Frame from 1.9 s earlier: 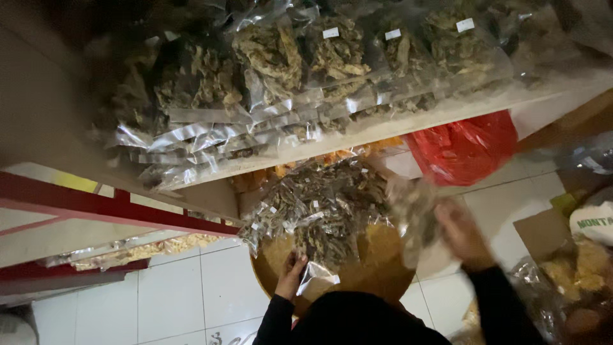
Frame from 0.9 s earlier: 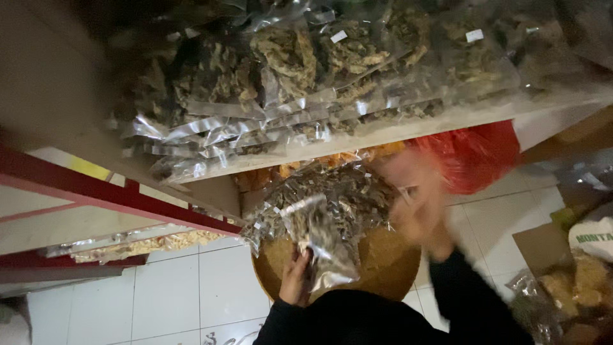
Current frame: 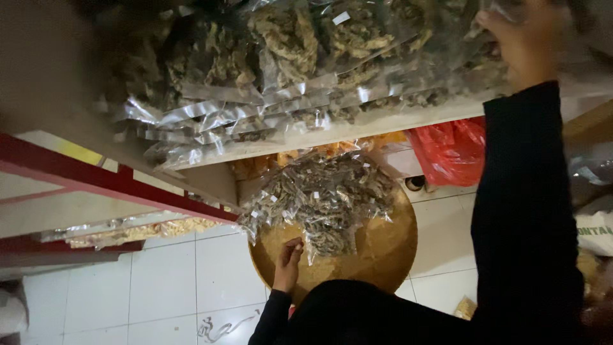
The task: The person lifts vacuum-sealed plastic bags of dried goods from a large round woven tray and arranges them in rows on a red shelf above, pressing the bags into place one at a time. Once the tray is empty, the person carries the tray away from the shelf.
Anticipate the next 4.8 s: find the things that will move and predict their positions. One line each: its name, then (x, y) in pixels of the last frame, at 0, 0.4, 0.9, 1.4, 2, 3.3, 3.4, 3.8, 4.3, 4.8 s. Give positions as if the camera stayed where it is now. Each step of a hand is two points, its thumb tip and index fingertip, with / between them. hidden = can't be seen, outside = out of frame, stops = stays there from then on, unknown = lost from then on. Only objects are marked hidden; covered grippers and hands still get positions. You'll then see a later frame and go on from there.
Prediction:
clear bag of dried goods: hidden hidden hidden (364, 187) (363, 226) (570, 35) (570, 35) (570, 35) hidden hidden
clear bag of dried goods: hidden hidden hidden hidden (294, 216) (307, 222) (325, 220) (402, 260) (583, 19) (594, 17)
clear bag of dried goods: hidden hidden hidden hidden (279, 209) (284, 205) (296, 204) (357, 209) (318, 220) (317, 215)
left hand: (300, 247)/(302, 241) (297, 248)/(299, 243) (257, 218)/(233, 222) (266, 206)/(247, 210) (275, 228)/(258, 216) (284, 245)/(283, 239) (299, 242)/(297, 234) (339, 245)/(338, 248) (304, 243)/(300, 257) (310, 244)/(311, 257)
right hand: (493, 23)/(510, 2) (507, 149)/(528, 144) (369, 182)/(384, 171) (375, 173)/(384, 169) (378, 232)/(383, 231) (560, 96)/(601, 82) (506, 152)/(509, 135) (437, 250)/(432, 234) (589, 21)/(599, 9) (536, 114)/(571, 108)

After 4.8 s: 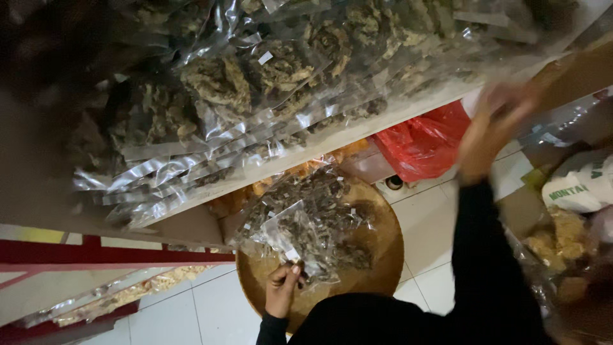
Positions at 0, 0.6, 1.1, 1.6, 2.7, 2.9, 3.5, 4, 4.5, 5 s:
clear bag of dried goods: (299, 238) (432, 167) (527, 21) (529, 27) hidden hidden hidden hidden hidden hidden
clear bag of dried goods: hidden hidden hidden (336, 251) (325, 258) (330, 246) (271, 146) (193, 86) (187, 92) (190, 92)
clear bag of dried goods: hidden hidden hidden hidden (313, 255) (312, 250) (281, 267) (107, 160) (134, 118) (104, 131)
left hand: (298, 268)/(301, 282) (376, 265)/(381, 244) (292, 276)/(293, 269) (299, 278)/(299, 271) (317, 267)/(316, 266) (319, 265)/(316, 260) (240, 274)/(240, 272) (24, 148)/outside (110, 76)/(106, 70) (155, 166)/(134, 114)
right hand: (468, 102)/(495, 92) (455, 197)/(462, 184) (539, 21)/(541, 5) (536, 40)/(557, 16) (338, 289)/(328, 265) (347, 272)/(340, 245) (291, 126)/(282, 79) (211, 66)/(200, 42) (181, 170)/(160, 104) (221, 142)/(165, 114)

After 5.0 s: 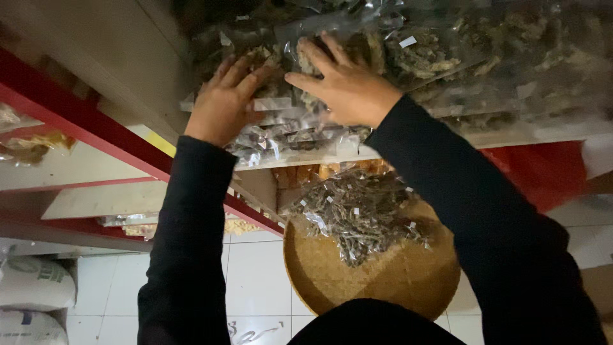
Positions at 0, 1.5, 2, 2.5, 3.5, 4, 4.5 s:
clear bag of dried goods: (244, 75) (261, 71) stops
clear bag of dried goods: hidden hidden hidden (377, 224) (369, 261) (472, 103) (414, 40)
clear bag of dried goods: hidden hidden hidden hidden (341, 258) (341, 249) (337, 219)
clear bag of dried goods: hidden hidden hidden hidden (345, 279) (340, 267) (348, 257)
left hand: (267, 119)/(271, 66) (341, 242)/(328, 227) (334, 227)/(314, 221) (333, 229)/(319, 225) (327, 267)/(322, 265) (320, 268)/(318, 270) (306, 262)/(303, 261)
right hand: (330, 114)/(292, 74) (411, 224)/(420, 208) (394, 188)/(402, 172) (379, 233)/(382, 210) (381, 267)/(385, 259) (505, 171)/(520, 165) (433, 104)/(443, 71)

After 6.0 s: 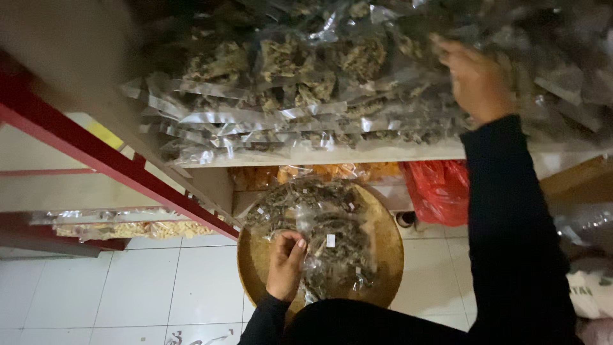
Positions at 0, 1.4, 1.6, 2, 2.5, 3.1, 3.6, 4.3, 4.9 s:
clear bag of dried goods: (429, 43) hidden hidden hidden hidden hidden (419, 51) stops
clear bag of dried goods: (337, 249) (502, 104) hidden hidden hidden hidden hidden hidden hidden
clear bag of dried goods: hidden hidden hidden (334, 211) (332, 212) (357, 247) (592, 143) outside outside
clear bag of dried goods: hidden hidden hidden hidden (294, 225) (300, 259) (325, 251) (334, 229) (445, 228)
left hand: (303, 242)/(301, 240) (285, 275)/(281, 268) (277, 266)/(272, 262) (289, 211)/(282, 205) (307, 226)/(304, 228) (280, 267)/(278, 259) (304, 249)/(306, 249) (304, 237)/(305, 234) (401, 211)/(408, 200)
right hand: (458, 71)/(447, 62) (491, 121)/(499, 99) unknown

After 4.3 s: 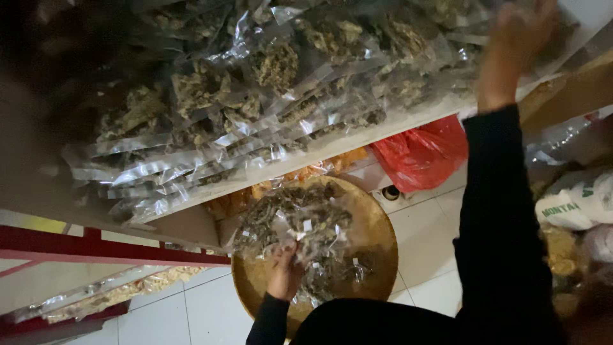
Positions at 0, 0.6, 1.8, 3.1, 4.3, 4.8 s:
clear bag of dried goods: (318, 230) (414, 201) hidden hidden hidden hidden
clear bag of dried goods: hidden hidden hidden (325, 238) (127, 98) (131, 100)
clear bag of dried goods: hidden hidden hidden (305, 293) (84, 114) (90, 109)
left hand: (291, 248)/(292, 244) (367, 198)/(371, 185) (274, 271)/(275, 267) (299, 296)/(293, 286) (53, 120)/(37, 103) (81, 116)/(61, 95)
right hand: (504, 20)/outside (451, 220)/(461, 183) (457, 144)/(474, 131) (337, 240)/(340, 215) (145, 90)/(151, 58) (158, 145)/(124, 98)

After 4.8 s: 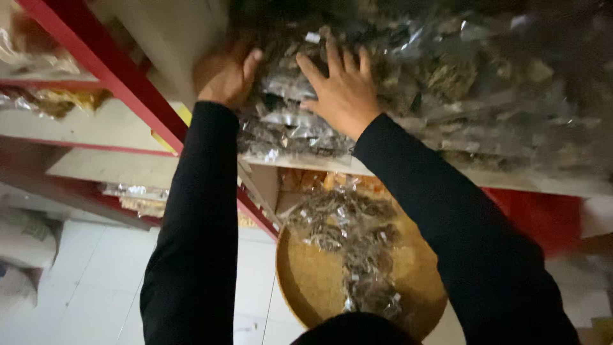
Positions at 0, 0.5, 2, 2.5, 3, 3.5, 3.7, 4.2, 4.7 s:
clear bag of dried goods: hidden (317, 218) (313, 240) (327, 234) (412, 61) (407, 67) (411, 67) (412, 67) hidden
clear bag of dried goods: hidden (359, 227) (348, 242) (462, 223) (533, 60) (529, 77) (527, 79) (524, 74) hidden
left hand: (258, 55)/(249, 33) (268, 204)/(270, 195) (308, 258)/(301, 253) (291, 226)/(285, 226) (391, 53)/(382, 42) (447, 118)/(440, 62) (447, 112)/(451, 62) (443, 100)/(443, 61) (383, 183)/(376, 156)
right hand: (301, 103)/(299, 54) (379, 226)/(380, 216) (362, 245)/(366, 241) (507, 256)/(511, 242) (547, 73)/(541, 62) (551, 95)/(537, 79) (569, 83)/(554, 75) (546, 88)/(525, 64) (545, 192)/(550, 189)

